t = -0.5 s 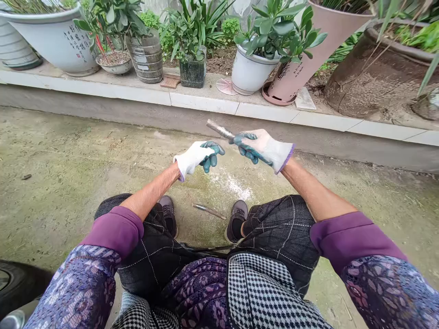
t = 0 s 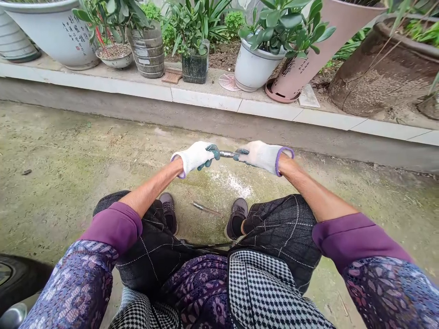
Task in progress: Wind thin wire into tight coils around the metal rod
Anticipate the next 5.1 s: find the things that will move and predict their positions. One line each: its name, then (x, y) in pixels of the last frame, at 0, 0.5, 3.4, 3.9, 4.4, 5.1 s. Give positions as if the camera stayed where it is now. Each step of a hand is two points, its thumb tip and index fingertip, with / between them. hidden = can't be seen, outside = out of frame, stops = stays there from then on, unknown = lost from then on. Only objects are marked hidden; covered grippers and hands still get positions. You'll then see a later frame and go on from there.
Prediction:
metal rod with wire coil: (236, 155) (236, 147) (233, 170) (240, 139) (234, 157) (234, 172)
short stick spool of thin wire: (206, 208) (206, 208) (212, 183) (215, 187) (214, 184) (218, 190)
left hand: (213, 158)/(218, 161) (216, 150)/(223, 147) (213, 159)/(217, 161) (219, 156)/(225, 158) (213, 161)/(219, 162) (211, 164)/(216, 166)

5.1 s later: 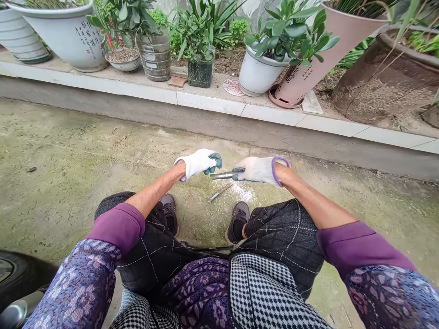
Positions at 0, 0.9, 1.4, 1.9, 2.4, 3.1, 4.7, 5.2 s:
metal rod with wire coil: (237, 175) (238, 169) (241, 150) (240, 159) (255, 130) (242, 178) (241, 171) (246, 145)
short stick spool of thin wire: (221, 192) (219, 198) (219, 198) (219, 198) (219, 198) (216, 199) (210, 202) (210, 204)
left hand: (213, 166)/(219, 168) (213, 161)/(218, 163) (219, 160)/(226, 159) (223, 164)/(229, 158) (236, 136)/(241, 139) (219, 153)/(225, 153) (219, 165)/(223, 166) (223, 162)/(231, 163)
right hand: (236, 178)/(240, 180) (234, 177)/(238, 176) (232, 151)/(234, 154) (234, 158)/(236, 164) (243, 133)/(243, 130) (234, 185)/(238, 187) (234, 177)/(235, 178) (241, 150)/(243, 152)

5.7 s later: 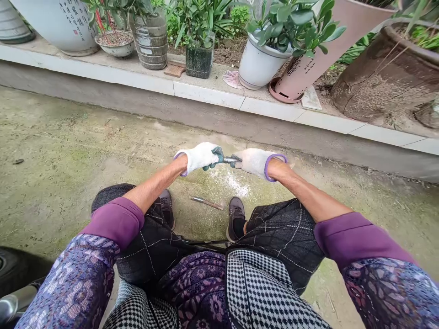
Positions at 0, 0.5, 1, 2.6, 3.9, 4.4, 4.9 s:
metal rod with wire coil: (239, 160) (240, 165) (245, 147) (243, 152) hidden (247, 144) (243, 153)
short stick spool of thin wire: (207, 203) (203, 202) (204, 202) (197, 207) (189, 208) (187, 206) (184, 202)
left hand: (217, 162)/(221, 164) (220, 159)/(226, 161) (222, 156)/(225, 157) (223, 159)/(225, 161) (218, 161)/(225, 162) (222, 153)/(228, 154) (224, 157)/(227, 158)
right hand: (236, 165)/(237, 167) (233, 173)/(234, 173) (235, 154)/(238, 154) (236, 161)/(239, 160) unknown

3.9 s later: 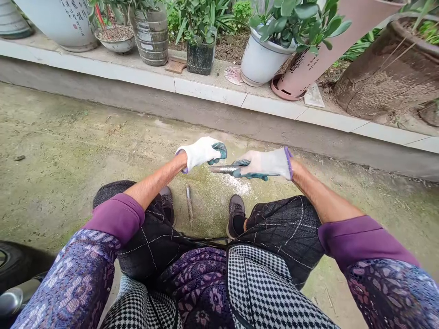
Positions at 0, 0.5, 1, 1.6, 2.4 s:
metal rod with wire coil: hidden (249, 141) (244, 150) (246, 148) (252, 127)
short stick spool of thin wire: (189, 205) (188, 203) (185, 199) (181, 196) (187, 192)
left hand: (219, 158)/(226, 159) (223, 150)/(229, 151) (224, 154)/(228, 156) (225, 152)/(229, 146) (235, 132)/(238, 135)

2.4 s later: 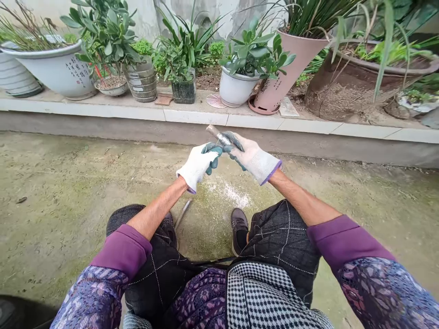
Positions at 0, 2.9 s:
metal rod with wire coil: (234, 146) (241, 137)
right hand: (226, 150)/(222, 137) (232, 138)/(230, 123)

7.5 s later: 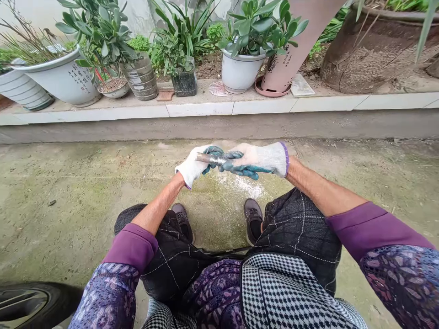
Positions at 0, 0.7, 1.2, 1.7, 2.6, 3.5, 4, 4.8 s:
metal rod with wire coil: (230, 163) (234, 152) (231, 159) (236, 150) (237, 156) (232, 159) (236, 153) (236, 173)
left hand: (218, 159)/(221, 160) (215, 160)/(220, 159) (214, 160)/(218, 162) (220, 161)/(222, 163) (220, 163)/(222, 163) (215, 162)/(216, 163) (219, 164)/(220, 165) (217, 169)/(219, 170)
right hand: (223, 169)/(224, 169) (227, 156)/(226, 156) (224, 165)/(228, 165) (230, 159)/(232, 159) (228, 167)/(231, 164) (225, 168)/(227, 168) (229, 164)/(232, 163) (229, 182)/(234, 180)

